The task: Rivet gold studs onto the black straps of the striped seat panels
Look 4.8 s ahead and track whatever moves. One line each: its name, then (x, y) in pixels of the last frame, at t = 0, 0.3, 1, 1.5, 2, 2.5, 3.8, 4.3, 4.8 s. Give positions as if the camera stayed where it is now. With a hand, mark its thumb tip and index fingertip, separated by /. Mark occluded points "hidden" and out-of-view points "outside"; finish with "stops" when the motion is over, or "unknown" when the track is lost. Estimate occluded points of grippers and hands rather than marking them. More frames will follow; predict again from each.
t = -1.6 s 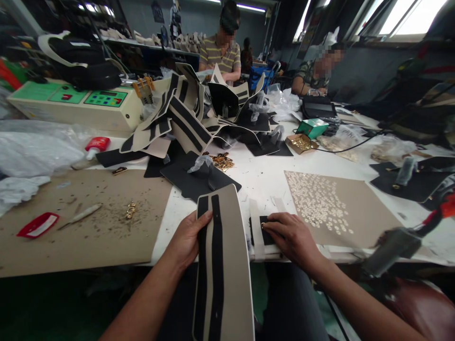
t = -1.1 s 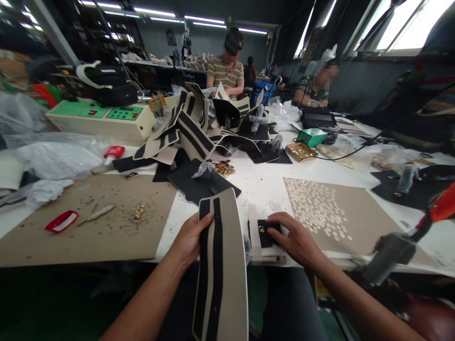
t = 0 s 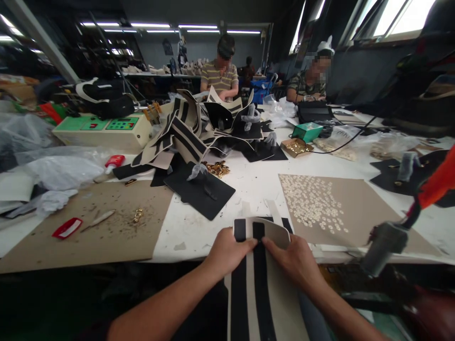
beige panel with black straps and black reverse: (263, 289) (269, 277) (267, 274) (262, 273) (265, 267) (265, 272) (262, 278) stops
left hand: (255, 242)/(256, 240) (253, 225)/(253, 225) (251, 224)/(253, 220) (252, 227)/(256, 218) (252, 226)/(253, 218) (253, 231)/(254, 220) stops

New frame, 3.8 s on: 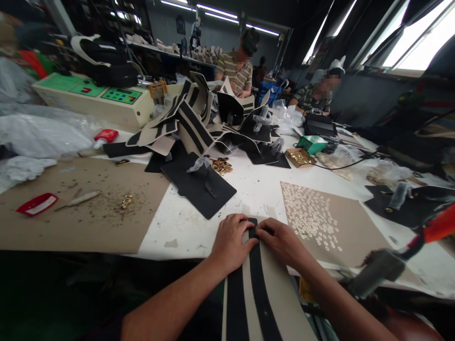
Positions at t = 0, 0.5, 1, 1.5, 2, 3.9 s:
grey electric screwdriver: (377, 272) (377, 272) (377, 272) (377, 265) (317, 203) (354, 227)
right hand: (259, 230)/(258, 236) (258, 230)/(258, 234) (278, 234)/(275, 231) (359, 266)/(365, 272) (296, 203)/(293, 212) (333, 232)/(322, 225)

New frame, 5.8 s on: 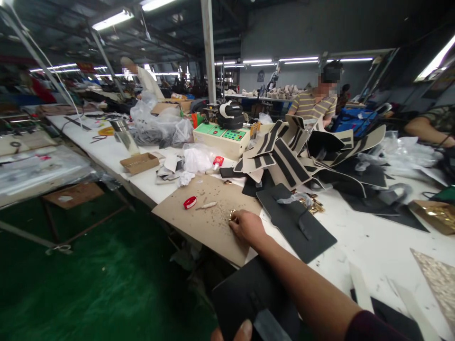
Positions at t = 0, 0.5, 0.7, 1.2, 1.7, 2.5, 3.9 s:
beige panel with black straps and black reverse: hidden (291, 305) (330, 306) (339, 300) (343, 302) (342, 301) (347, 310)
gold stud: (232, 218) (329, 266) (400, 301) (386, 297) (383, 298) hidden (392, 311)
right hand: (232, 223)/(232, 222) (344, 250)/(338, 257) (411, 303)/(405, 312) (400, 313)/(399, 322) (392, 305)/(380, 297) (394, 312)/(382, 308) (412, 324)/(394, 301)

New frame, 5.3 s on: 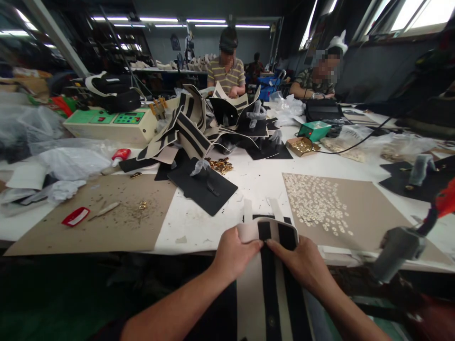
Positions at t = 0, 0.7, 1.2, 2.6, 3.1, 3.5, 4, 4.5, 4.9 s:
beige panel with black straps and black reverse: (270, 289) (265, 269) (265, 265) (263, 263) (265, 265) (265, 267) stops
small round metal washer: (272, 322) (268, 298) (269, 297) (266, 294) stops
left hand: (262, 241)/(261, 235) (255, 221)/(255, 217) (252, 219)/(253, 211) (254, 225)/(257, 215) stops
right hand: (269, 238)/(270, 238) (263, 222)/(267, 224) (262, 220)/(266, 222) (315, 222)/(310, 221) (323, 231)/(318, 228) (320, 229)/(319, 235) (315, 227)/(317, 238) (313, 230)/(315, 235) (318, 241)/(312, 240)

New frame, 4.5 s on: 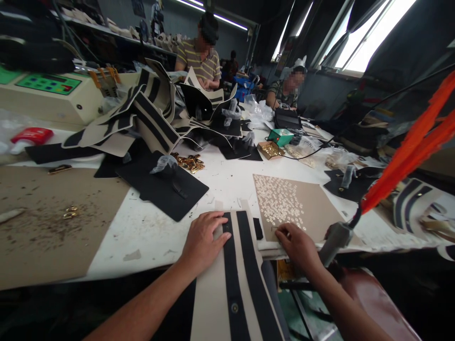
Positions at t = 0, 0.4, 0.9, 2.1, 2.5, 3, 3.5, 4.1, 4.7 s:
right hand: (278, 231)/(279, 236) (282, 242)/(277, 241) (282, 249)/(280, 249) (228, 228)/(226, 231) (227, 227)/(227, 233) (226, 226)/(232, 234) (228, 226)/(231, 232) (234, 222)/(229, 227) (275, 233)/(269, 226)

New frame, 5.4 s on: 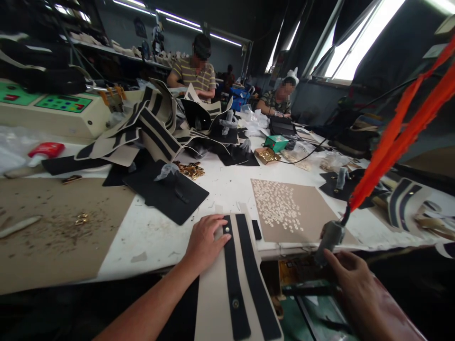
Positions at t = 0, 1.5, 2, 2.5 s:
grey electric screwdriver: (328, 243) (251, 197) (245, 197) (242, 197)
right hand: (326, 247)/(336, 250) (226, 208)/(232, 216) (221, 209)/(227, 216) (219, 208)/(226, 214)

